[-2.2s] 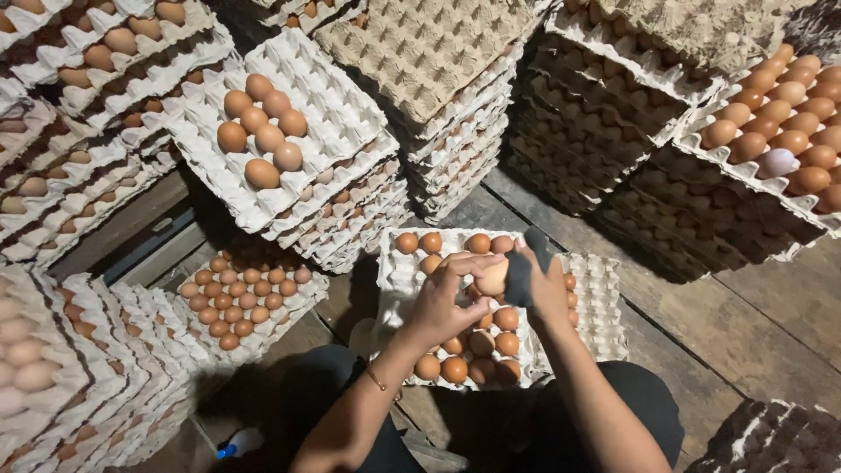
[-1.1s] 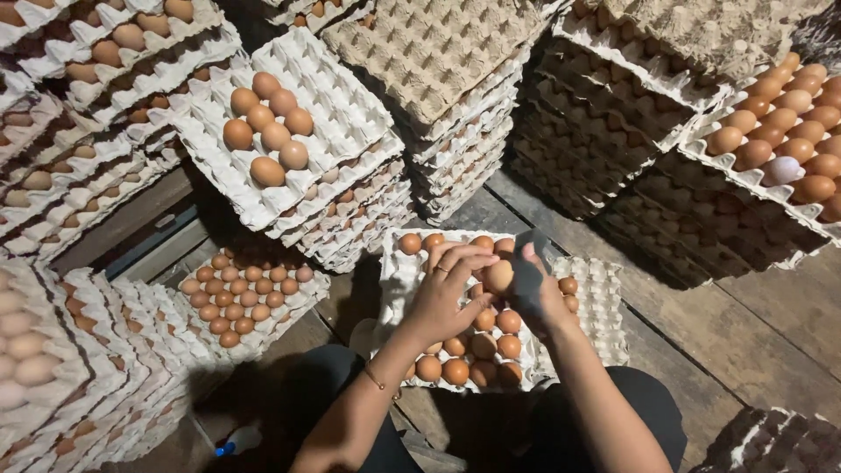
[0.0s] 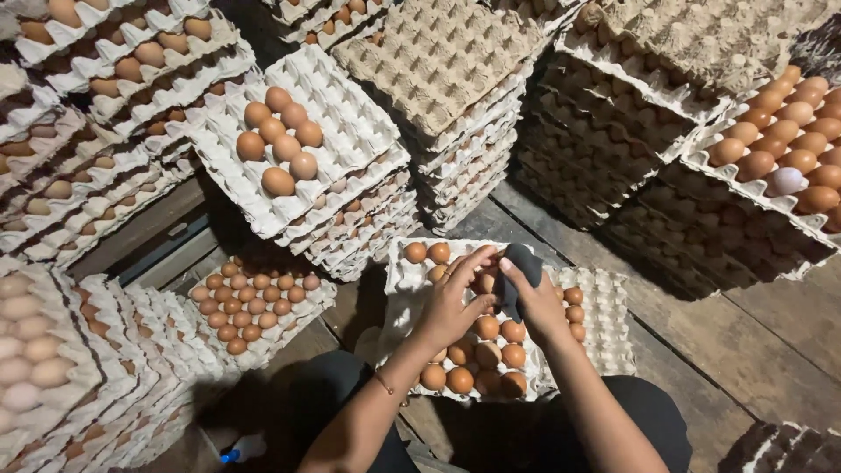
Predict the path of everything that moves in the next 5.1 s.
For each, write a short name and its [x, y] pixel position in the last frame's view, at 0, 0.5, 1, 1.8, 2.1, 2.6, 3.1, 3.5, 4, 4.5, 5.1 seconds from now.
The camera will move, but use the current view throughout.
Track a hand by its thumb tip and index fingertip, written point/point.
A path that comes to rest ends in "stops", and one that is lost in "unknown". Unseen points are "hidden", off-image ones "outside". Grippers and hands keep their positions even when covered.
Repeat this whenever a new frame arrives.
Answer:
dark grey scrubbing pad: [519, 275] [522, 279] [521, 279] [526, 284] [502, 286] [506, 290] [510, 291] [533, 292] [527, 292] [537, 291] [558, 289]
pale tan egg: [489, 280] [490, 279] [489, 280] [499, 281] [492, 284] [481, 287] [482, 287] [502, 288] [506, 287] [517, 278] [523, 277]
left hand: [499, 295]/[495, 246] [497, 294]/[499, 267] [486, 298]/[498, 267] [503, 301]/[500, 263] [479, 283]/[491, 264] [470, 295]/[483, 269] [477, 297]/[484, 272] [516, 311]/[503, 270] [514, 306]/[513, 270] [521, 298]/[516, 260] [509, 275]/[510, 276]
right hand: [484, 247]/[497, 258] [496, 261]/[497, 269] [496, 260]/[495, 274] [528, 258]/[516, 266] [478, 293]/[494, 273] [492, 282]/[494, 276] [496, 286]/[499, 279] [500, 247]/[496, 258] [515, 249]/[506, 266] [538, 269]/[521, 291] [528, 292]/[535, 259]

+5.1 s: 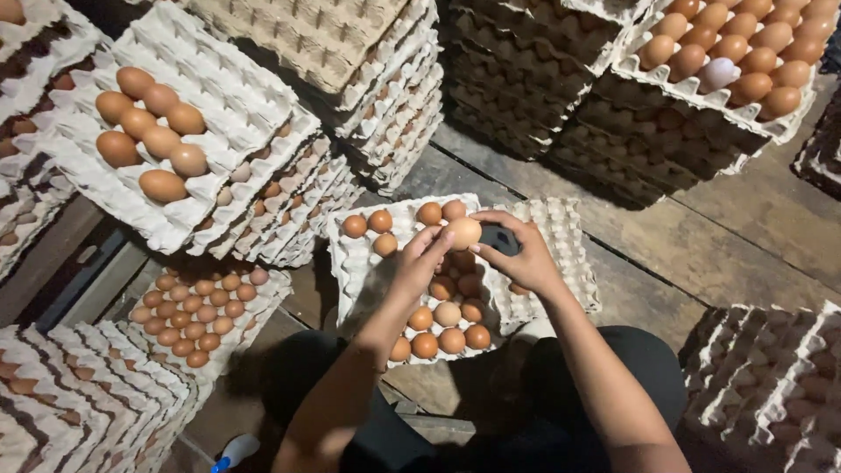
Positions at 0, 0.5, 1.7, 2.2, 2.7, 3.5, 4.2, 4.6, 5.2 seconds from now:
dark grey scrubbing pad: [498, 239] [529, 222] [510, 231] [507, 243] [492, 235] [519, 218] [475, 200] [416, 248] [431, 253]
pale tan egg: [463, 233] [503, 220] [498, 250] stops
left hand: [448, 232]/[452, 232] [440, 238]/[436, 223] [406, 245]/[397, 237] [408, 244]/[404, 236] [412, 245]/[408, 237] [395, 253]/[377, 234] [447, 246]/[426, 233] [403, 207]/[416, 224] [397, 235]/[416, 234]
right hand: [469, 248]/[470, 212] [505, 224]/[514, 212] [508, 237]/[509, 223] [492, 241]/[502, 237] [490, 242]/[494, 227] [510, 217]/[529, 213] [468, 211]/[481, 190] [403, 266]/[402, 220] [423, 239]/[421, 239]

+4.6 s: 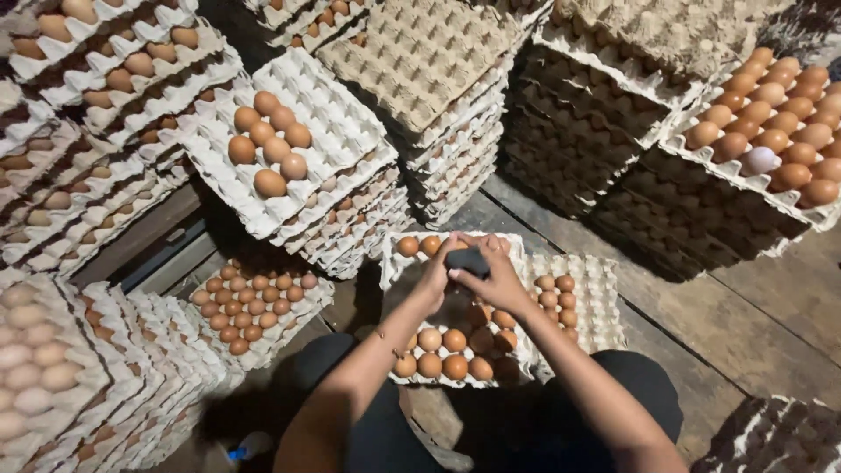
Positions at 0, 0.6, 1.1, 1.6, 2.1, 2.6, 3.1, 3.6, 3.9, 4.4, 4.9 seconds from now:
dark grey scrubbing pad: [467, 261] [478, 270] [473, 270] [491, 260] [483, 265] [492, 261] [495, 263] [465, 290] [492, 265] [474, 272] [528, 234]
brown egg: hidden hidden hidden [477, 290] [479, 293] [481, 297] [486, 299] [468, 271] [478, 299] [471, 264] [481, 276]
left hand: [460, 225]/[467, 245] [447, 253]/[462, 257] [441, 250]/[467, 253] [480, 256]/[491, 268] [462, 232]/[468, 255] [479, 259]/[489, 266] [479, 264]/[488, 293] [464, 240]/[474, 253] [472, 262]/[484, 273] [456, 243]/[472, 262] [462, 254]/[492, 261]
right hand: [453, 275]/[458, 235] [473, 256]/[470, 256] [462, 274]/[463, 259] [477, 253]/[486, 274] [467, 259]/[465, 243] [480, 248]/[480, 262] [483, 248]/[481, 261] [454, 300]/[457, 244] [481, 257]/[483, 268] [456, 283]/[460, 249] [517, 203]/[522, 216]

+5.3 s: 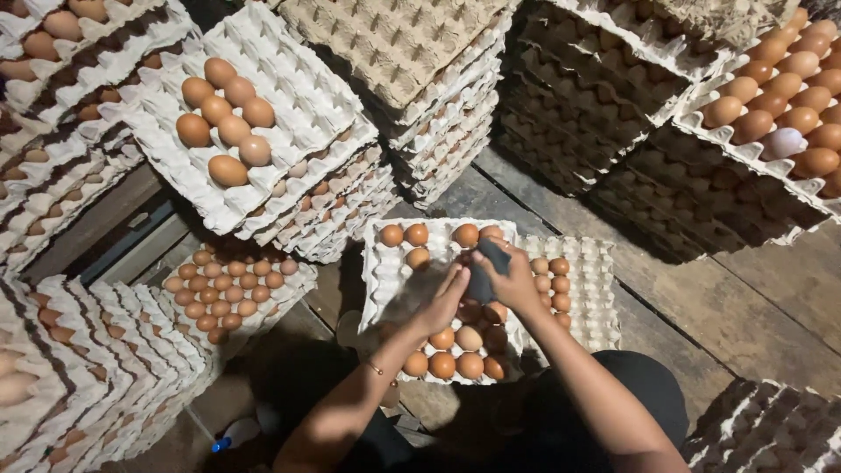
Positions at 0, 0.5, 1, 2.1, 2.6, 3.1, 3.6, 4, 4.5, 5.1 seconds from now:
dark grey scrubbing pad: [486, 268] [462, 281] [518, 233] [476, 286] [486, 277] [506, 257] [491, 261] [477, 273] [488, 260] [479, 274]
brown egg: [464, 270] [457, 260] [472, 276] hidden [467, 297] [445, 261] [462, 284] [455, 275] [453, 284] [447, 282]
left hand: [464, 268]/[476, 271] [437, 246]/[455, 247] [450, 252]/[487, 254] [464, 302]/[464, 258] [470, 287]/[468, 281] [433, 251]/[455, 235] [453, 256]/[475, 273] [457, 254]/[466, 254] [449, 276]/[456, 246] [452, 254]/[457, 259]
right hand: [470, 253]/[474, 259] [443, 291]/[446, 235] [523, 218]/[517, 230] [458, 264]/[459, 274] [465, 247]/[458, 272] [486, 220]/[491, 227] [477, 245]/[481, 251] [455, 253]/[461, 252] [476, 225]/[474, 236] [461, 252]/[463, 260]

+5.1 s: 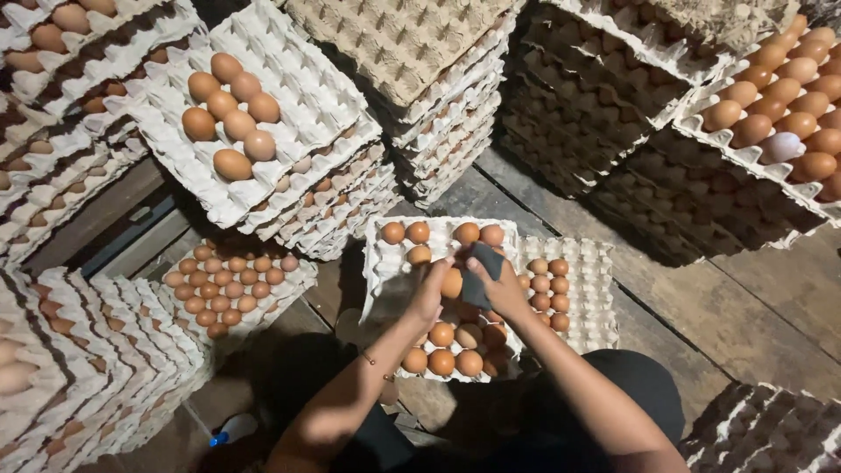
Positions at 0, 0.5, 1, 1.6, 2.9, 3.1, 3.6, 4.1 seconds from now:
dark grey scrubbing pad: [481, 273] [467, 284] [479, 266] [472, 272] [594, 302] [552, 301] hidden hidden
brown egg: [449, 281] [445, 296] [453, 288] [449, 278] [578, 305] hidden hidden hidden
left hand: [454, 254]/[459, 259] [428, 242]/[470, 264] [458, 252]/[460, 271] [436, 254]/[455, 254] [451, 293]/[429, 251] [438, 287]/[413, 248] [430, 278]/[409, 256] [399, 249]/[391, 222]
right hand: [464, 251]/[465, 260] [445, 255]/[447, 273] [467, 248]/[472, 258] [460, 261]/[461, 246] [574, 308]/[589, 293] [540, 308]/[546, 297] [529, 300]/[533, 292] [525, 309]/[526, 292]

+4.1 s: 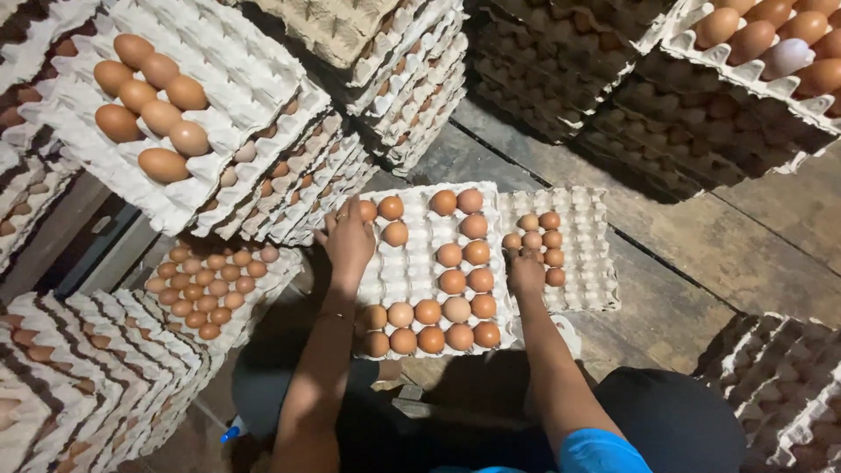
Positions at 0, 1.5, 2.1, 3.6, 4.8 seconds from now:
dark grey scrubbing pad: hidden [474, 280] [432, 279] [426, 274] [483, 234]
brown egg: [365, 210] [398, 239] [395, 261] [406, 262] [433, 255]
left hand: [368, 227]/[355, 199] [373, 237]/[414, 233] [372, 261]/[384, 247] [404, 242]/[415, 234] [433, 280]/[413, 223]
right hand: [512, 270]/[511, 252] [458, 286]/[465, 240] [443, 290]/[436, 255] [409, 248]/[419, 279] [493, 208]/[434, 198]

